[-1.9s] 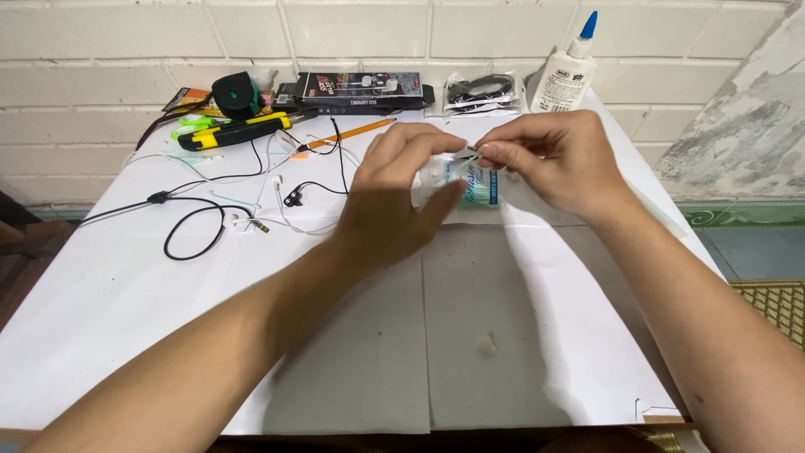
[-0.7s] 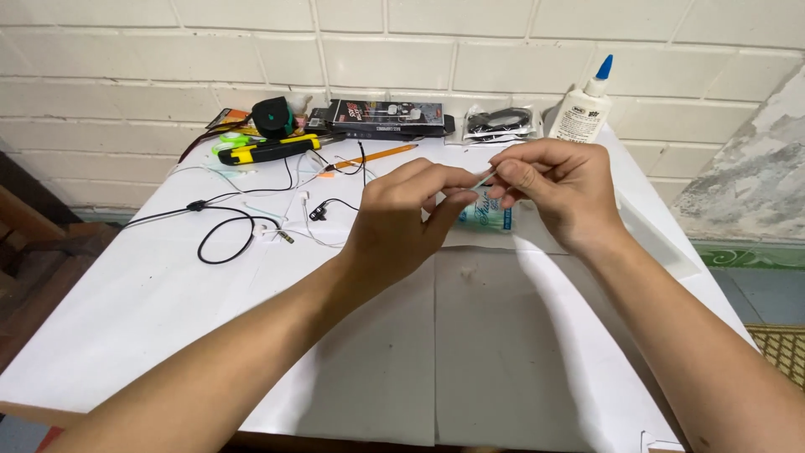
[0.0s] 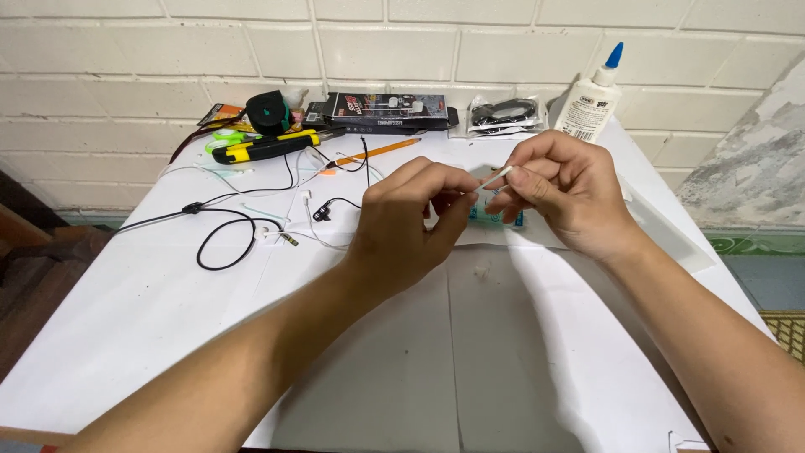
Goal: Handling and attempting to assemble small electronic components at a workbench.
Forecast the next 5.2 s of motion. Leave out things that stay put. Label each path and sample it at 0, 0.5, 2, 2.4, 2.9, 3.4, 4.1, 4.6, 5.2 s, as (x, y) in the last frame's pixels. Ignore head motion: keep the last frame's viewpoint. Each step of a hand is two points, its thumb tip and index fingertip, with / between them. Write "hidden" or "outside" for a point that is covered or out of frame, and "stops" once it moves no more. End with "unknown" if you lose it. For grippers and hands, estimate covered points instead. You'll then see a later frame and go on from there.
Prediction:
cotton swab with pale green stick: (492, 180) (492, 182) (477, 192) (470, 189) (459, 195) (455, 201) (449, 195) (436, 180) (453, 200)
small tuft of white cotton: (479, 271) (479, 271) (479, 271) (479, 271) (479, 271) (479, 271) (479, 234) (479, 209) (488, 194)
left hand: (467, 192)/(475, 191) (471, 195)/(473, 195) (467, 197)/(467, 206) (462, 196)/(468, 192) (438, 185)/(442, 192) (440, 201)/(448, 210) (454, 207)/(451, 200) (454, 192)/(437, 175) (457, 208)/(440, 207)
right hand: (514, 172)/(514, 165) (513, 177)/(510, 161) (488, 182)/(487, 178) (484, 171)/(494, 182) (479, 193)/(480, 198) (469, 192)/(471, 201) (481, 288)/(466, 274) (488, 213)/(486, 201) (503, 195)/(495, 179)

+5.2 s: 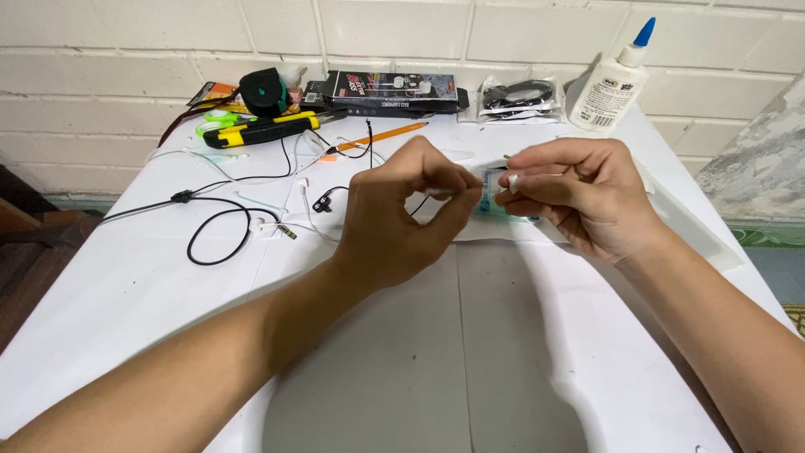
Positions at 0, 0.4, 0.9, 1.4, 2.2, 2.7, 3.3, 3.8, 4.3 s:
cotton swab with pale green stick: (472, 189) (480, 201) (461, 201) (478, 192) (478, 189) (482, 188) (485, 186) (479, 182) hidden
left hand: (477, 199)/(459, 198) (479, 214)/(451, 220) (476, 208)/(450, 213) (476, 201)/(455, 205) (464, 190)/(483, 181) (467, 195)/(484, 186) (466, 191)/(482, 182) (463, 185)/(477, 175) (461, 187)/(475, 180)
right hand: (525, 184)/(517, 166) (512, 190)/(508, 178) (533, 175)/(521, 178) (519, 189)/(510, 176) (511, 197)/(506, 172) (508, 189)/(504, 169) (506, 186)/(501, 171) (510, 184)/(499, 165) (514, 182)/(510, 171)

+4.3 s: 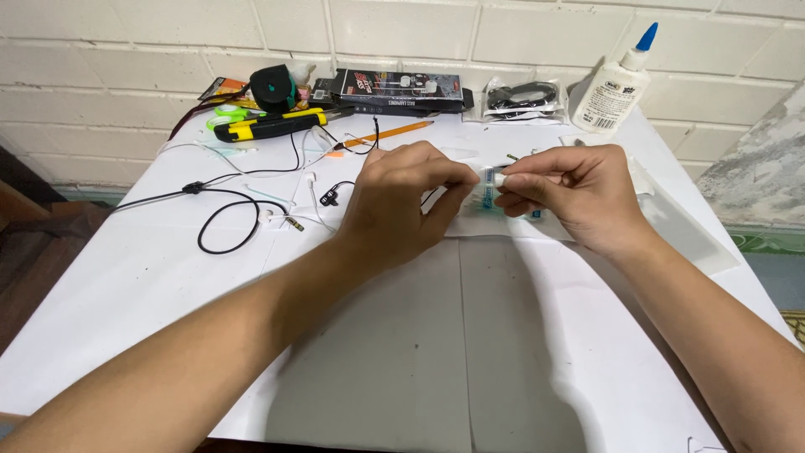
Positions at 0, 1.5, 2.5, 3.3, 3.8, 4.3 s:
cotton swab with pale green stick: hidden (484, 183) (483, 192) (479, 197) (469, 196) (458, 191)
small tuft of white cotton: (499, 180) (497, 184) (498, 191) stops
left hand: (463, 183)/(477, 176) (467, 186)/(478, 179) (468, 191)/(478, 184) (476, 201)/(481, 187) (480, 195)/(483, 202) (482, 198)/(478, 200)
right hand: (514, 179)/(511, 169) (503, 200)/(503, 177) (503, 199)/(506, 167) (495, 204)/(496, 175) (500, 201)/(510, 173) (484, 206)/(484, 181)

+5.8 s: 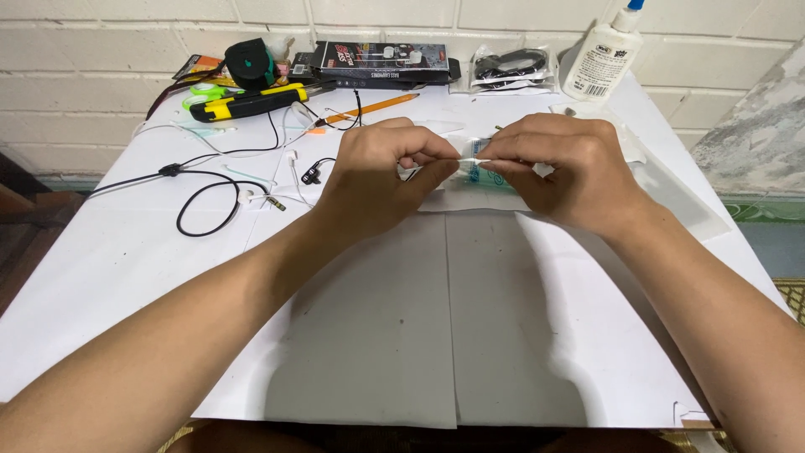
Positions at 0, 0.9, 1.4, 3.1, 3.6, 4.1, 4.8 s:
cotton swab with pale green stick: (458, 160) hidden hidden (447, 213) stops
plastic packet of cotton swabs: (483, 169) (483, 169) (491, 159) (380, 124) stops
small tuft of white cotton: (479, 161) (660, 73) (628, 78) (551, 157) (545, 157) (545, 157) hidden
left hand: (455, 167)/(454, 161) (470, 214)/(461, 204) (490, 160)/(477, 148) unknown
right hand: (491, 162)/(485, 162) (662, 83)/(667, 80) (628, 95)/(622, 72) (557, 142)/(547, 136) (581, 126)/(592, 121) (581, 125)/(580, 114) (520, 155)/(538, 157)

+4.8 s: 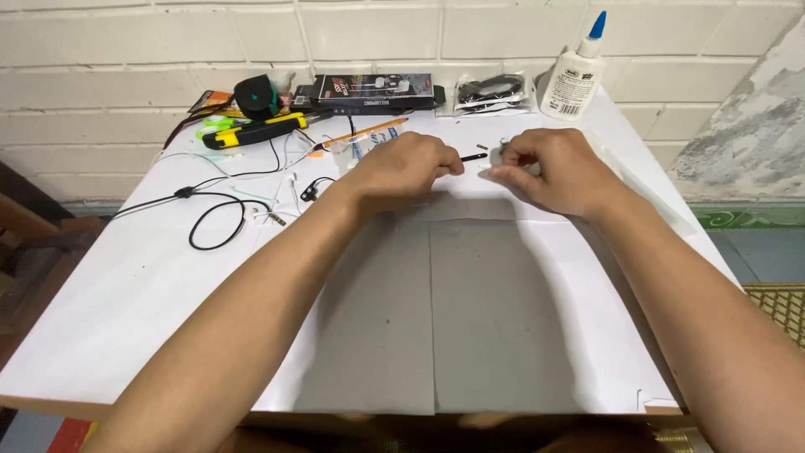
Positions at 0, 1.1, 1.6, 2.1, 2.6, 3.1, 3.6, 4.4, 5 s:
cotton swab with pale green stick: (428, 226) (428, 226) (428, 226) (428, 226) (428, 226) (428, 226) (428, 226) (443, 238) (476, 168)
small white earbud housing: hidden (502, 161) (470, 165) (460, 155) (464, 164) (471, 164) (472, 166) (501, 160) (499, 172)
left hand: (446, 166)/(454, 175) (500, 159)/(506, 152) (458, 171)/(470, 153) (458, 159)/(452, 133) (457, 168)/(448, 154) (461, 165)/(468, 152) (461, 158)/(451, 159) (442, 233)/(438, 232) (459, 162)/(469, 160)
right hand: (493, 173)/(510, 174) (514, 183)/(522, 171) (480, 175)/(485, 141) (467, 161)/(461, 151) (473, 170)/(475, 146) (479, 164)/(481, 129) (481, 165)/(478, 130) (509, 159)/(501, 133) (514, 182)/(504, 165)

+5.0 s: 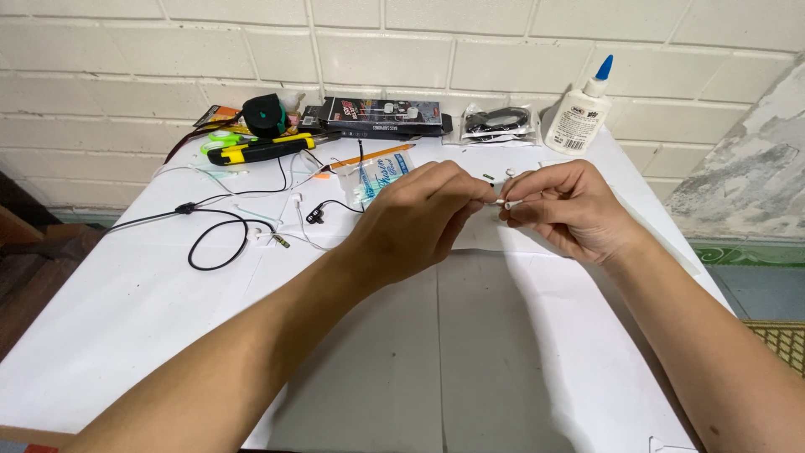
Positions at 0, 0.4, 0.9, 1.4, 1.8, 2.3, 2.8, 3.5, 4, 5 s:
cotton swab with pale green stick: (493, 203) (497, 206) (491, 207) (481, 202) (481, 206) stops
small white earbud housing: (508, 203) (509, 202) (504, 201) (491, 197) (490, 200) stops
left hand: (478, 196)/(489, 196) (479, 207)/(493, 200) (472, 202)/(479, 202) (470, 191)/(468, 198) (469, 199)/(466, 204) stops
right hand: (525, 215)/(515, 197) (522, 212)/(515, 194) (512, 208)/(509, 191) (504, 197)/(503, 184) (499, 197)/(497, 186) stops

